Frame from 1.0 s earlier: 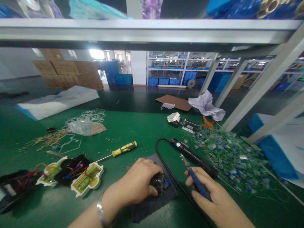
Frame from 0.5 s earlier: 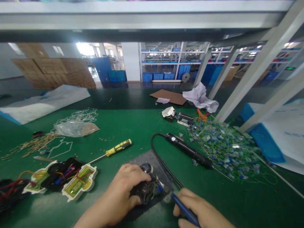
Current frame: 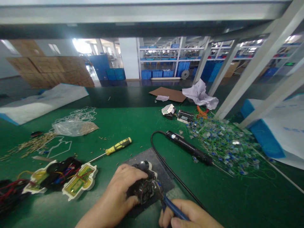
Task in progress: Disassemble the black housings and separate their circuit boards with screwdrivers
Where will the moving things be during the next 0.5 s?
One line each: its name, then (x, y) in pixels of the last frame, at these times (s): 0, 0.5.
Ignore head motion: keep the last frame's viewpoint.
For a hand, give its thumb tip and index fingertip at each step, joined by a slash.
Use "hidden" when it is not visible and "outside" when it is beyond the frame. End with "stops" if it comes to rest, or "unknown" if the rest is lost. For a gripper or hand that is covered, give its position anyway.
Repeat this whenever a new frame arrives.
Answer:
left hand: (131, 194)/(147, 179) (129, 201)/(147, 189)
right hand: (173, 224)/(163, 226) (175, 208)/(173, 225)

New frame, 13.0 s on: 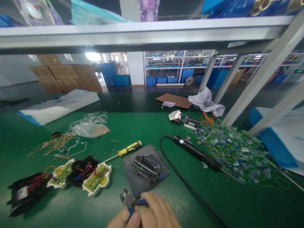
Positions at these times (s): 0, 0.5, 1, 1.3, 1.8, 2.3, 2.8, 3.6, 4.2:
black plastic housing assembly: (147, 168) (147, 167) (154, 168) (154, 167) (155, 167) (141, 165) (128, 160) (145, 166) (140, 171)
blue-handled cutting pliers: hidden hidden hidden (45, 206) (50, 203) stops
small blue circuit board with green wire: (161, 175) (164, 176) (167, 177) hidden hidden hidden hidden (162, 161) (165, 170)

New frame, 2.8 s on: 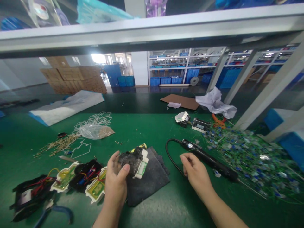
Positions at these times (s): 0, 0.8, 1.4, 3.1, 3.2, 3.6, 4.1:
black plastic housing assembly: (133, 163) (150, 170) (145, 176) (157, 175) (156, 174) (163, 172) (165, 176)
black corded electric screwdriver: (209, 160) (209, 160) (209, 160) (209, 160) (209, 160) (207, 154) (246, 121)
small blue circuit board with green wire: hidden (168, 166) (171, 176) hidden hidden hidden hidden
left hand: (128, 160)/(119, 151) (150, 170)/(148, 160) (145, 169)/(144, 159) (154, 171)/(148, 164) (153, 169)/(146, 163) (162, 177)/(154, 164) (160, 181)/(154, 167)
right hand: (180, 156)/(179, 161) (167, 167)/(166, 159) (164, 175)/(166, 176) (217, 215)/(203, 197) (217, 215)/(203, 197) (203, 155)/(203, 148) (226, 124)/(235, 113)

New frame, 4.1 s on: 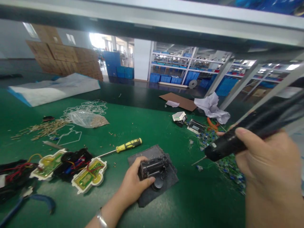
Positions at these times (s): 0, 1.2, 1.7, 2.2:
black plastic housing assembly: (155, 171) (155, 170) (156, 173) (165, 180)
black corded electric screwdriver: (254, 127) (210, 136) (215, 134) (213, 169)
left hand: (153, 176)/(149, 162) (150, 176)/(149, 162) (152, 190)/(151, 162) (162, 196)/(154, 159)
right hand: (232, 127)/(242, 118) (179, 144)/(185, 140) (184, 143)/(190, 136) (197, 164)/(208, 141)

